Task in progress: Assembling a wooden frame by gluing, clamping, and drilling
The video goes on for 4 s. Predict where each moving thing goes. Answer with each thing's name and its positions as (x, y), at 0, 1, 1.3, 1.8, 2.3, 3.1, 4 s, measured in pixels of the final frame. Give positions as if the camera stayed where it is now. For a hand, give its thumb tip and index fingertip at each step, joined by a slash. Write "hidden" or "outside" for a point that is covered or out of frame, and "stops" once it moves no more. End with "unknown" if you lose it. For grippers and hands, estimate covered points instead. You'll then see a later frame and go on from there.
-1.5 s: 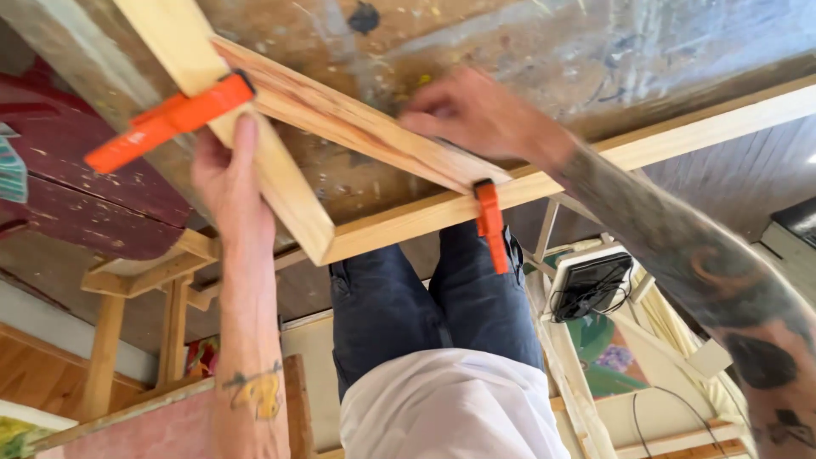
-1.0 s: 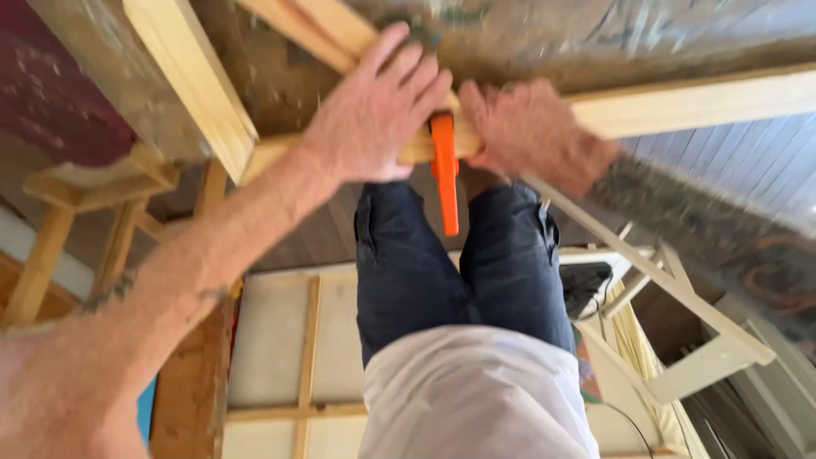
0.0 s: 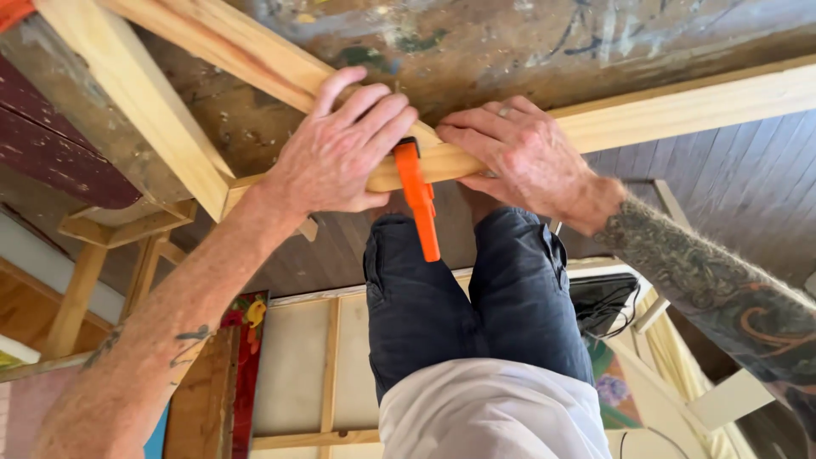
orange spring clamp: (416, 198) (416, 198) (422, 188) (418, 181) (421, 185) (428, 205) (428, 205)
left hand: (404, 191)/(407, 111) (391, 203)/(412, 94) (393, 201)/(404, 105) (398, 194)/(411, 105) (395, 195)/(408, 106) (397, 200)/(416, 100) (433, 150)/(412, 140)
right hand: (463, 181)/(441, 130) (460, 193)/(455, 143) (403, 226)/(425, 204) (413, 212)/(425, 207) (414, 212)/(426, 210) (447, 218)/(453, 188) (468, 210)/(470, 191)

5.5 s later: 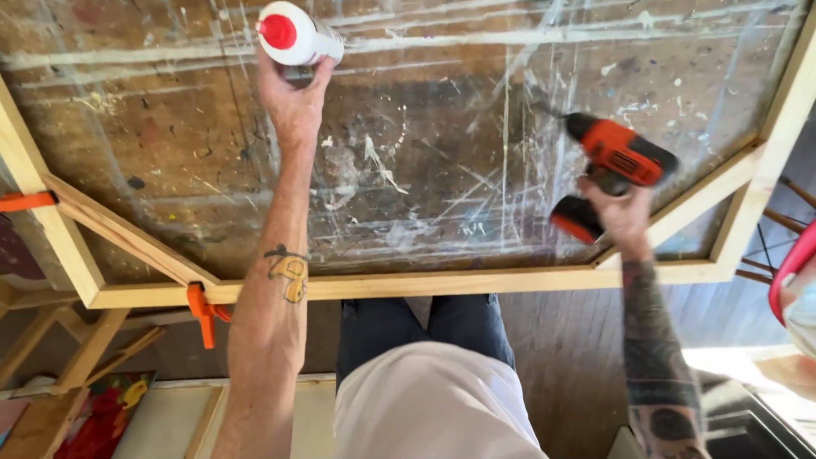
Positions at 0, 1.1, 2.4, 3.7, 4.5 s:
orange and black cordless drill: (616, 159) (454, 239) (405, 343) outside outside
screwdriver bit with metal holder: (546, 108) hidden (342, 194) stops
left hand: (327, 64)/(276, 42) (414, 173)/(415, 171) (353, 310)/(403, 292) outside/(252, 426) outside
right hand: (580, 178)/(595, 166) (466, 222)/(463, 220) (609, 81)/(604, 81) outside outside

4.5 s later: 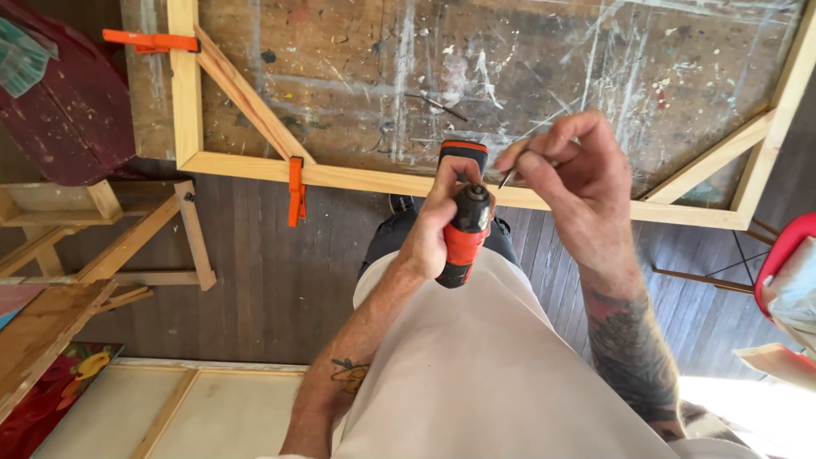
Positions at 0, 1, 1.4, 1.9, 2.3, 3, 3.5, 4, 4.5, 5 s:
orange and black cordless drill: (464, 229) (481, 229) (485, 228) (487, 229) (488, 226) (481, 215) (446, 233) (445, 196) (473, 171) (413, 126)
thin twist drill bit: (509, 176) (511, 149) (509, 157) (510, 155) (508, 150) (445, 136) (382, 162) (398, 112) (418, 109) (343, 125)
left hand: (464, 211)/(480, 182) (480, 211)/(509, 165) (489, 223)/(503, 180) (485, 214)/(502, 187) (481, 203)/(504, 181) (491, 183)/(484, 146) (446, 206)/(468, 197) (418, 120)/(430, 135) (446, 87)/(449, 121) (372, 143)/(373, 144)
right hand: (523, 158)/(550, 151) (518, 151)/(545, 134) (511, 165)/(504, 131) (517, 161)/(501, 146) (529, 152)/(513, 128) (485, 188)/(480, 163) (410, 262)/(409, 252) (462, 168)/(461, 158) (484, 178)/(491, 154) (398, 153)/(405, 160)

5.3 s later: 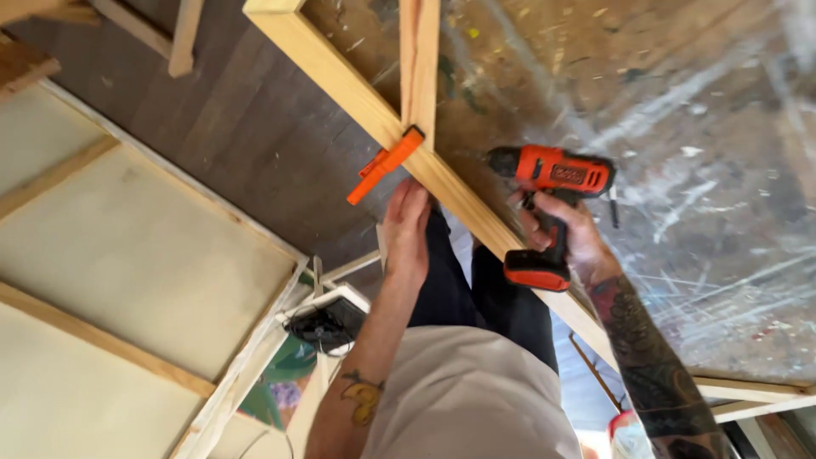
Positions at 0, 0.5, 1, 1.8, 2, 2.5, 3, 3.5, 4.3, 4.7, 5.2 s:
orange and black cordless drill: (556, 185) (526, 161) (524, 165) (526, 163) (525, 162) (524, 161) (523, 162) (522, 162) (516, 160) stops
thin twist drill bit: (473, 156) (451, 148) (449, 153) (444, 152) (443, 153) stops
left hand: (423, 194)/(409, 183) (419, 163)/(410, 149) (433, 177)/(413, 159) (301, 165)/(299, 165) (315, 57)/(313, 68) (339, 43)/(340, 55) (337, 44)/(337, 58) (337, 45)/(339, 56) (337, 49)/(337, 58) (339, 49)/(338, 59) (337, 57)/(325, 65)
right hand: (538, 201)/(516, 199) (513, 178)/(493, 180) (511, 183)/(490, 178) (512, 184)/(492, 184) (511, 182)/(497, 189) (506, 179)/(501, 193) (505, 180)/(503, 194) (503, 181)/(504, 194) (497, 178)/(498, 193) stops

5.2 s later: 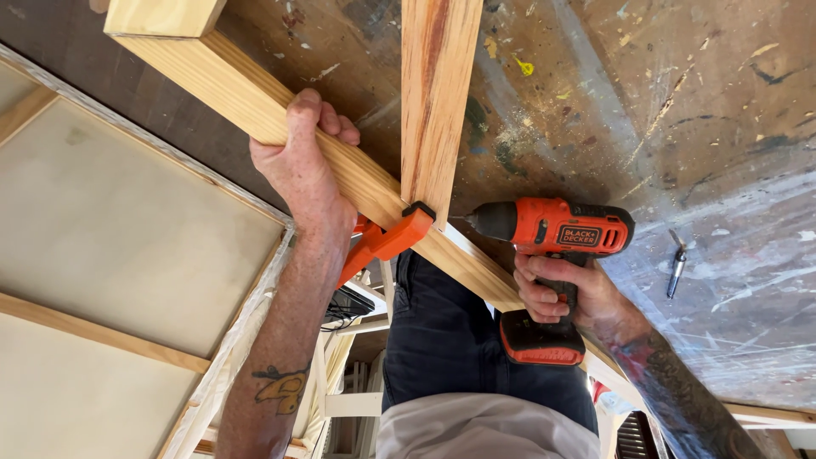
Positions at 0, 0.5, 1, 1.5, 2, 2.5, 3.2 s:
orange and black cordless drill: (560, 238) (550, 238) (547, 238) stops
right hand: (533, 265)/(532, 277) (523, 266)/(524, 278) (520, 265)/(520, 275) (516, 264)/(518, 275) (513, 263)/(515, 275) (510, 264)/(513, 275) (516, 260)/(516, 272)

